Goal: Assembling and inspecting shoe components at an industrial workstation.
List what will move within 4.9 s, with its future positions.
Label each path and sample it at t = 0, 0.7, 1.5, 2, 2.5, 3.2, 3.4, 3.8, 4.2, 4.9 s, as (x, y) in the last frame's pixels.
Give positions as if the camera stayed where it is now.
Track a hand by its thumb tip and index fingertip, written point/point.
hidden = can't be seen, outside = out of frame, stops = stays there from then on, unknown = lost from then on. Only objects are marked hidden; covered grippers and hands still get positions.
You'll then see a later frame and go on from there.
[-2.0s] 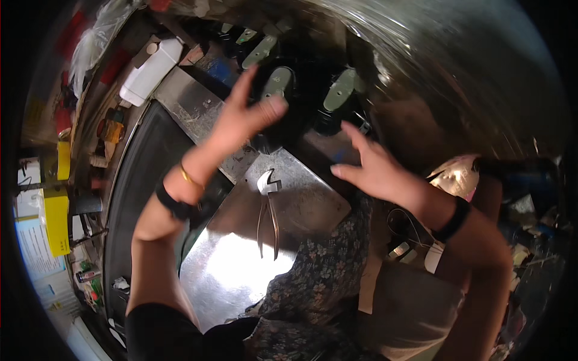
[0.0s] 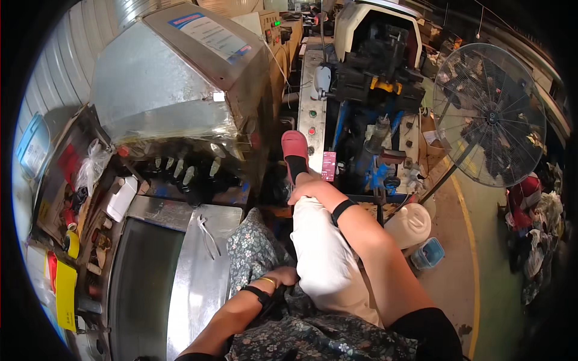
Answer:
black leather shoe on a last with white insole: hidden hidden hidden (136, 357) (136, 357) (136, 357) (136, 357) (136, 357) (137, 348) (187, 271)
left hand: (299, 281)/(298, 279) (308, 278)/(309, 272) (308, 278)/(305, 276) (303, 282)/(303, 278) (324, 249)/(327, 246) (302, 245)/(304, 245) (301, 244)/(303, 243) (121, 285)/(122, 284) (141, 330)/(143, 345) (193, 320)/(176, 299)
right hand: (298, 209)/(305, 210) (297, 203)/(306, 209) (295, 204)/(300, 205) (283, 211)/(289, 209) (326, 186)/(328, 196) (293, 193)/(301, 192) (287, 193)/(296, 194) (225, 208)/(229, 204) (261, 202)/(262, 197) (209, 224)/(207, 204)

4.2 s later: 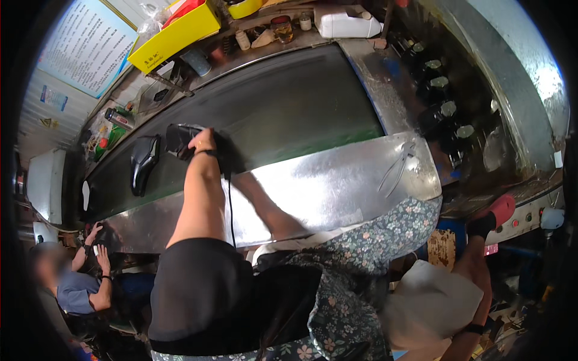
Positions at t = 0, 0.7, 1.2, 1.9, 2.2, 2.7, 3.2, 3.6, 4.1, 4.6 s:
black leather shoe on a last with white insole: (183, 141) (361, 199) (403, 274) (391, 265) (396, 264) (390, 251) (386, 251) (379, 247) (378, 244) (385, 240)
left hand: (208, 129)/(191, 140) (297, 235)/(302, 187) (414, 257)/(441, 224) (418, 251)/(428, 220) (422, 249)/(431, 217) (383, 274)/(393, 257) (349, 182)/(371, 171) (364, 255)/(365, 247) (367, 199)/(362, 185) (394, 233)/(394, 219)
right hand: (447, 205)/(450, 199) (432, 194)/(444, 169) (425, 248)/(440, 235) (414, 260)/(393, 255) (419, 254)/(422, 243) (408, 265)/(414, 250) (400, 267)/(411, 253) (390, 265)/(408, 249) (391, 262)/(409, 242) (394, 256)/(415, 243)

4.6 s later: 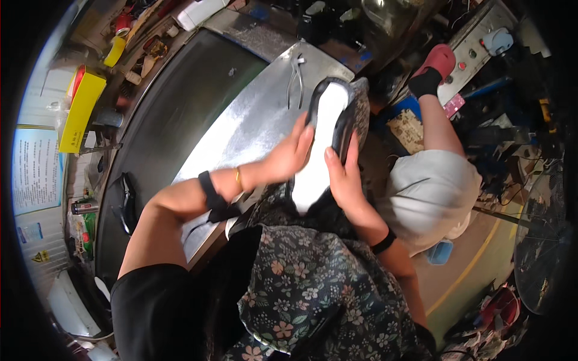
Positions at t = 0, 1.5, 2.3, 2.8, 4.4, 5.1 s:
black leather shoe on a last with white insole: (323, 144) (340, 156) (252, 3) (274, 17) stops
black leather shoe on a last with white insole: (126, 204) (126, 204) (126, 204) (126, 204) (321, 114) (330, 150)
left hand: (316, 129)/(312, 119) (352, 146)/(357, 91) (243, 4)/outside (171, 57)/(175, 60) (279, 159)/(319, 167) (357, 116)/(359, 88)
right hand: (328, 149)/(350, 127) (358, 132)/(363, 98) (450, 153)/(451, 143) (449, 152)/(449, 144) (405, 55)/(391, 40) (351, 98)/(356, 88)

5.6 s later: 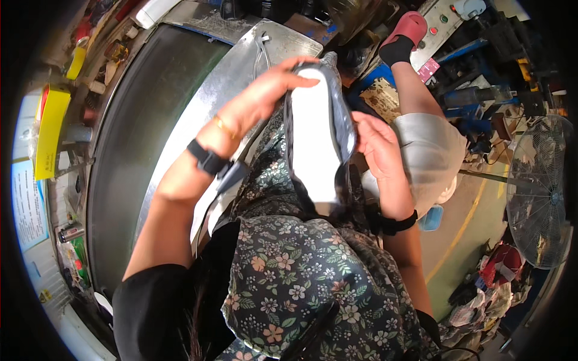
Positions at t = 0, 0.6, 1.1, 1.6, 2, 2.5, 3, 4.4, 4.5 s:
black leather shoe on a last with white insole: (318, 137) (321, 110) (341, 131) (316, 127) (306, 129) (291, 129) (284, 99) (288, 136) (288, 136)
left hand: (319, 82)/(319, 66) (329, 99)/(325, 82) (332, 97)/(326, 80) (281, 85)/(289, 87) (278, 112)/(281, 111) (287, 46)/(314, 62) (310, 75)/(317, 66) (294, 64)/(289, 51) (291, 64)/(288, 52)
right hand: (357, 119)/(345, 112) (340, 131)/(332, 123) (349, 138)/(331, 135) (314, 135)/(328, 115) (305, 133)/(326, 110) (311, 135)/(319, 109) (312, 71)/(302, 65) (297, 177)/(304, 165) (298, 175)/(303, 164)

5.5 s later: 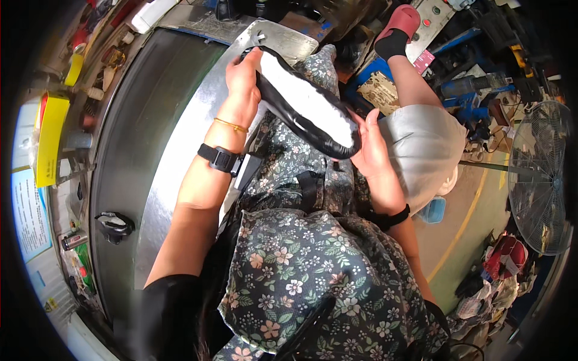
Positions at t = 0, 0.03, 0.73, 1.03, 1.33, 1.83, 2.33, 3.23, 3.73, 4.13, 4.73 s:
black leather shoe on a last with white insole: (305, 104) (308, 101) (232, 117) (211, 144) (210, 147) (237, 169) (240, 169) (252, 121) (286, 110) (268, 98) (306, 24)
metal lasting pliers: (260, 38) (260, 38) (260, 38) (260, 38) (262, 53) (272, 80) (289, 103) (259, 70) stops
left hand: (257, 47)/(256, 49) (257, 46)/(257, 49) (149, 151)/(160, 141) (227, 196)/(195, 171) (215, 165)/(189, 137) (248, 172)/(244, 144) (249, 171)/(246, 147) (260, 167)/(230, 104) (292, 163)/(271, 93) (270, 120)/(258, 70) (246, 72)/(220, 48)
right hand: (377, 108)/(334, 107) (377, 105)/(334, 105) (293, 37)/(272, 53) (243, 86)/(252, 76) (272, 90)/(283, 81) (312, 99)/(307, 109) (312, 117)/(313, 134) (294, 75)/(290, 71) (308, 96)/(314, 62) (315, 104)/(292, 103) (314, 30)/(320, 31)

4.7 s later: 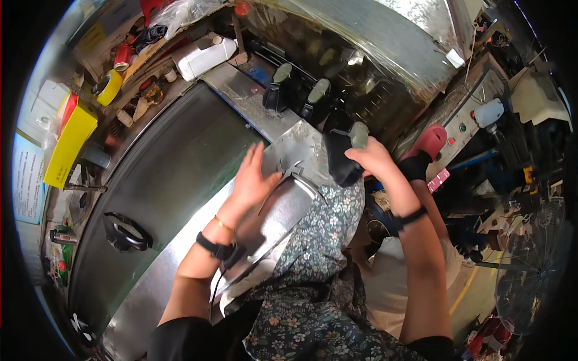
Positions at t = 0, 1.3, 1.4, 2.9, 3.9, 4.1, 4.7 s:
black leather shoe on a last with white insole: (346, 147) (329, 119) stops
black leather shoe on a last with white insole: (126, 233) (126, 233) (126, 233) (126, 233) (258, 209) (366, 269) (340, 253)
left hand: (281, 174)/(262, 142) (417, 332)/(456, 274) (421, 339)/(456, 283) (316, 191)/(307, 171) (229, 268)/(224, 220) (302, 285)/(313, 224) (335, 217)/(338, 188)
right hand: (350, 150)/(353, 148) (423, 304)/(452, 233) (419, 316)/(453, 242) (368, 267)/(373, 246) (345, 228)/(369, 181) (377, 213)/(384, 194) (342, 254)/(346, 240)

